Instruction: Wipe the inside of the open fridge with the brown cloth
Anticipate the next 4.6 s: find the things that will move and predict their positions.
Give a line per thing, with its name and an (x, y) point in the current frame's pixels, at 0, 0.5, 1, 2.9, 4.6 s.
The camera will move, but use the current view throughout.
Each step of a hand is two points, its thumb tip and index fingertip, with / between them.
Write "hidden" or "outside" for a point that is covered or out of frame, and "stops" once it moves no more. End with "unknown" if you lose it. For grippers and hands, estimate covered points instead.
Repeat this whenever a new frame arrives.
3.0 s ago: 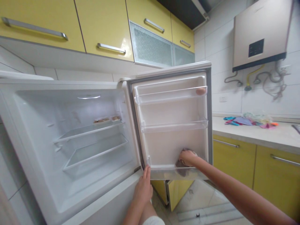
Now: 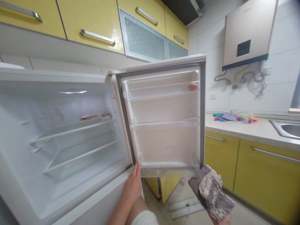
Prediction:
brown cloth: (211, 191) (199, 186) (186, 181) hidden (197, 167)
left hand: (135, 184)/(139, 165) (135, 185)/(139, 165) (136, 184)/(140, 165) (138, 179)/(143, 163) (137, 179)/(144, 163)

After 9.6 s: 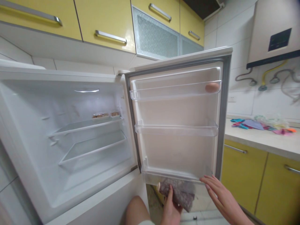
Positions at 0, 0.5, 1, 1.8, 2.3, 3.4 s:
brown cloth: (179, 193) (141, 181) (150, 169) (140, 150) (165, 145) hidden
left hand: (170, 185)/(174, 184) (142, 177)/(142, 176) (155, 186)/(158, 176) (143, 148)/(139, 147) (174, 149)/(174, 140) unknown
right hand: (205, 188)/(199, 180) (205, 190)/(199, 182) (205, 193)/(199, 185) (228, 154)/(235, 145) (213, 153)/(226, 147) (210, 158)/(228, 148)

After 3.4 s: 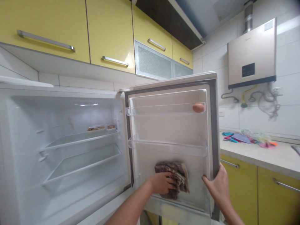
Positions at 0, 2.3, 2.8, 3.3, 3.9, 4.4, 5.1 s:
brown cloth: hidden (174, 146) (201, 142) (185, 149) (133, 139) (153, 152) (152, 152)
right hand: (204, 173)/(220, 163) (204, 162)/(217, 153) unknown

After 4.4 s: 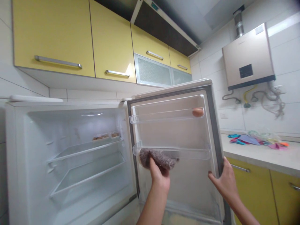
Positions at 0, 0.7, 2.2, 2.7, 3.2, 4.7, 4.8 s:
brown cloth: (157, 159) (156, 158) (150, 151) (215, 157) (197, 146) (191, 150) (176, 137)
left hand: (152, 154)/(156, 151) (151, 155)/(155, 149) (160, 164)/(158, 154) (220, 169)/(225, 163) (197, 156)/(194, 144) (143, 150)/(144, 145) (140, 152)/(142, 146)

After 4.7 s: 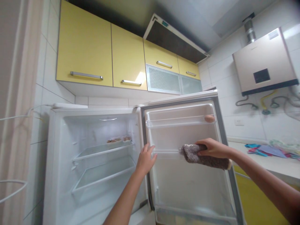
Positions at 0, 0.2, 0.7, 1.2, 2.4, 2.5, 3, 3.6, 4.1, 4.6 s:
brown cloth: (204, 156) (188, 143) (163, 148) hidden (169, 140) (169, 140) (165, 141) (163, 143) (166, 140) (169, 139)
left hand: (156, 154)/(156, 149) (153, 155)/(154, 149) (154, 157)/(150, 145) (155, 155)/(155, 151) (155, 156)/(156, 153) stops
right hand: (197, 152)/(194, 148) (188, 140)/(185, 136) (161, 148)/(156, 144) unknown

